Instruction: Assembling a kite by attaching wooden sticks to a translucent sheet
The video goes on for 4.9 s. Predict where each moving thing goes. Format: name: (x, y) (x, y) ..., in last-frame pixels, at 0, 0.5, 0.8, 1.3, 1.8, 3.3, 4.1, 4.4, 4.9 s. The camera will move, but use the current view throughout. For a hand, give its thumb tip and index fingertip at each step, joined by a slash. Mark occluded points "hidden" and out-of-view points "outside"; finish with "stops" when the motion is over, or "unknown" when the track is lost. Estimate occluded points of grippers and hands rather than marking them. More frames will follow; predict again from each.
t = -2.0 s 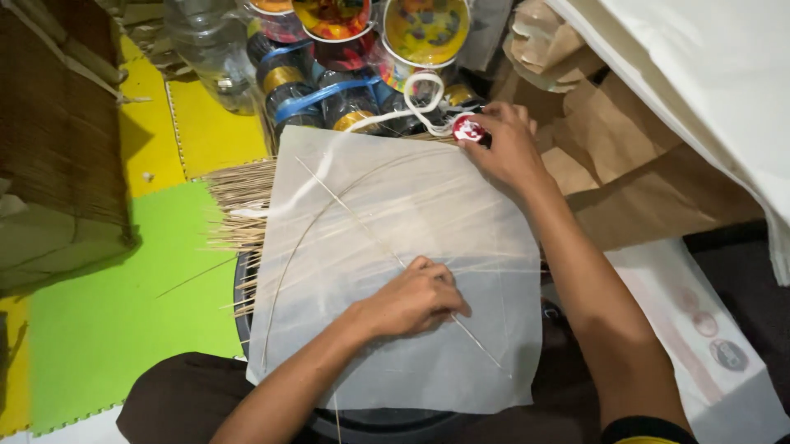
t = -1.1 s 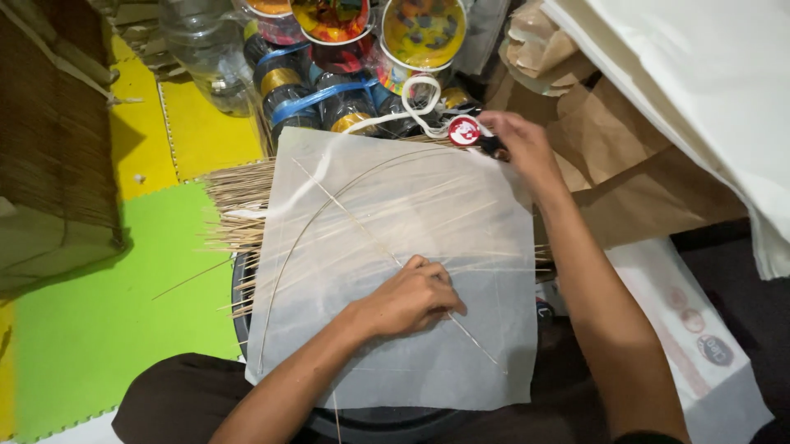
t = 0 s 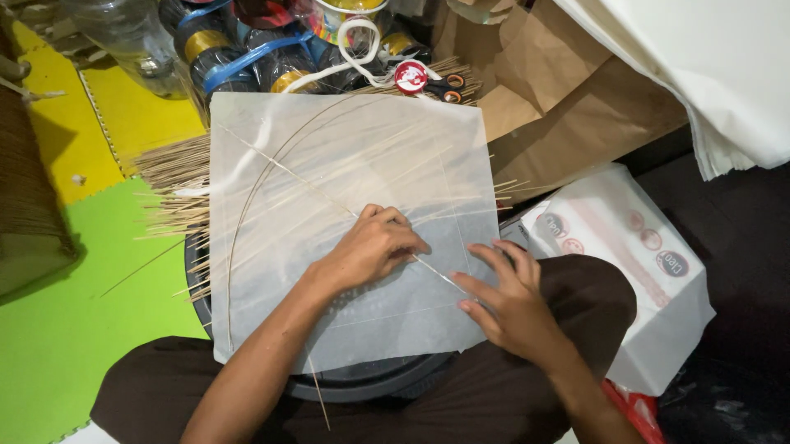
right hand: (462, 300)/(452, 279) (458, 310)/(448, 280) (448, 311)/(439, 271) (452, 304)/(454, 262) (453, 319)/(454, 282) (481, 334)/(469, 302) (491, 334)/(481, 309) (490, 326)/(476, 293) (493, 330)/(480, 312)

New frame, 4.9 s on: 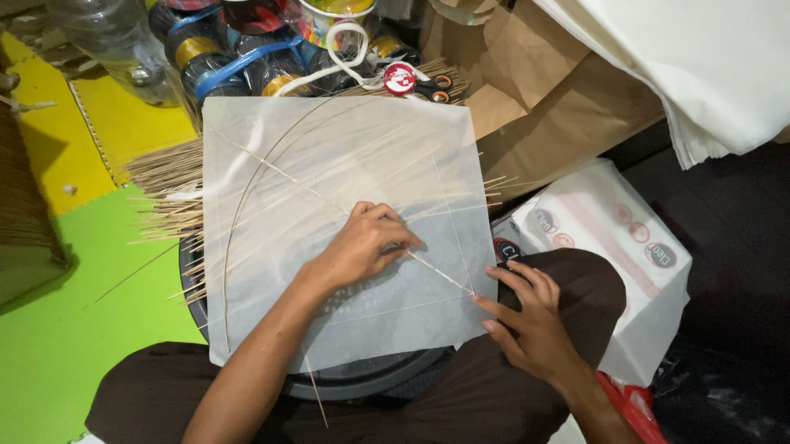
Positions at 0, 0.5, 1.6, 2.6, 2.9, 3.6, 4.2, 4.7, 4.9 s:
left hand: (408, 255)/(420, 248) (411, 256)/(421, 250) (409, 253)/(421, 249) (410, 259)/(418, 249) (409, 258)/(418, 250) (409, 259)/(419, 250) (407, 260)/(416, 243) (405, 247)/(415, 232) (403, 245)/(413, 218)
right hand: (487, 322)/(473, 304) (491, 320)/(481, 296) (485, 312)/(479, 299) (432, 308)/(432, 279) (440, 313)/(450, 284) (455, 304)/(439, 275) (515, 241)/(443, 235) (515, 215)/(446, 208) (513, 211)/(448, 205)

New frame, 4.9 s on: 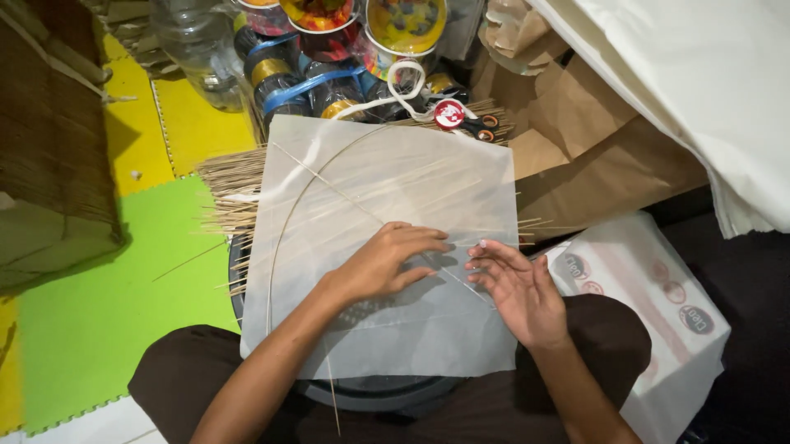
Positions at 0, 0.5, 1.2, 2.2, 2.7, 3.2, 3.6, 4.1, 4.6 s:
left hand: (435, 273)/(448, 250) (299, 178)/(370, 159) (417, 118)/(416, 93) (313, 122)/(318, 140) (281, 125)/(286, 149) (286, 139)/(283, 142) (286, 146)/(282, 148) (295, 174)/(295, 166) (296, 193)/(302, 182)
right hand: (546, 256)/(483, 241) (481, 204)/(425, 177) (432, 130)/(418, 112) (405, 118)/(407, 120) (464, 96)/(471, 110) (485, 113)/(480, 105) (480, 138)/(480, 137) (476, 213)/(480, 206) (482, 244)/(489, 236)

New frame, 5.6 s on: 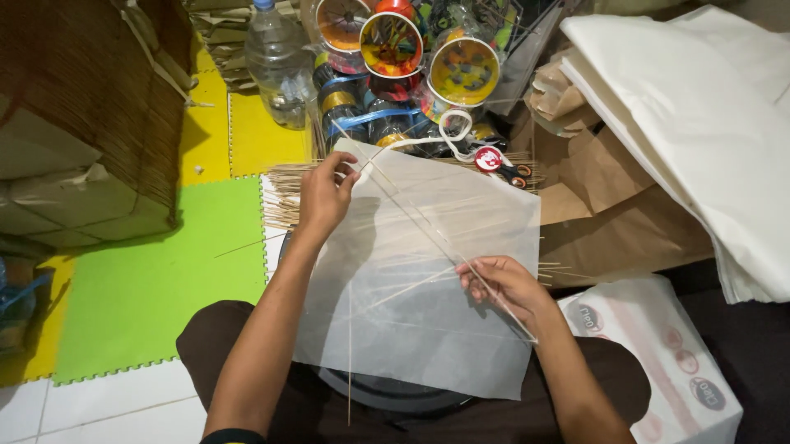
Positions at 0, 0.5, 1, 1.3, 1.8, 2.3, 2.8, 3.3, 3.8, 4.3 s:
bamboo kite frame with string: (432, 234) (431, 218) (451, 174) (459, 178) (485, 206) (478, 222) (463, 228) (432, 241) (433, 258) (429, 261)
left hand: (357, 177)/(357, 162) (356, 163)/(354, 149) (358, 129)/(352, 131) (357, 126)/(349, 135) (380, 142)/(372, 153) (383, 146)/(374, 158) (388, 154)/(380, 158) (276, 166)/(292, 160) (306, 247)/(308, 230) (323, 261)/(320, 244)
right hand: (475, 263)/(459, 268) (481, 245)/(458, 253) (477, 244)/(458, 240) (451, 240)/(446, 228) (410, 218)/(407, 206) (407, 219)/(405, 209) (410, 207)/(411, 199) (459, 168)/(457, 161) (463, 167)/(460, 164) (464, 171)/(460, 169)

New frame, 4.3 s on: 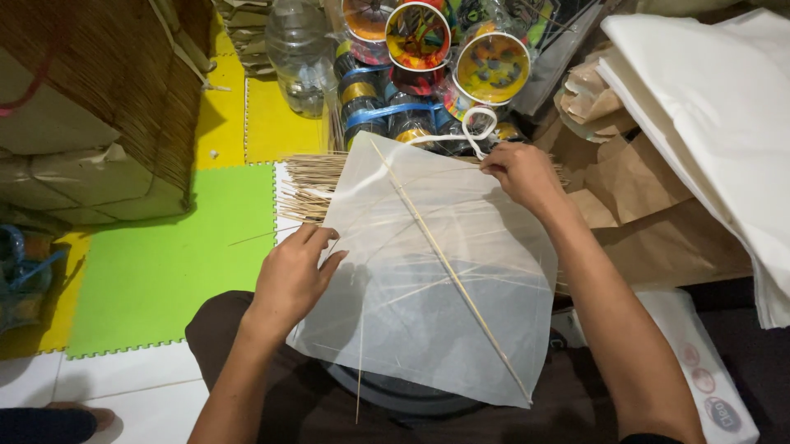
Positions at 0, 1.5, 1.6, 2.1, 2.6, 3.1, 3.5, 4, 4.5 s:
left hand: (339, 257)/(337, 239) (346, 256)/(349, 248) (346, 256)/(349, 248) (343, 252)/(348, 244) (341, 251)/(346, 244) (342, 250)/(346, 243) (342, 249)/(345, 242) (345, 242)/(346, 236) (366, 226)/(364, 221)

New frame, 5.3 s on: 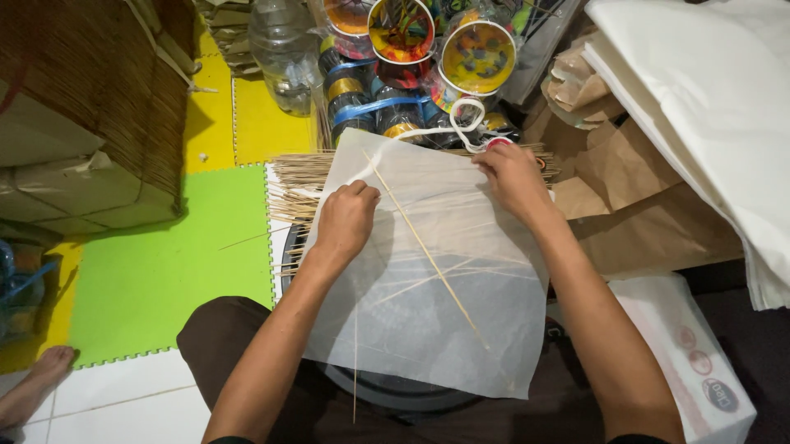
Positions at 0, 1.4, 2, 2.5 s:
right hand: (482, 169)/(475, 165) (527, 172)/(531, 157) (530, 177)/(533, 158) (536, 176)/(549, 149)

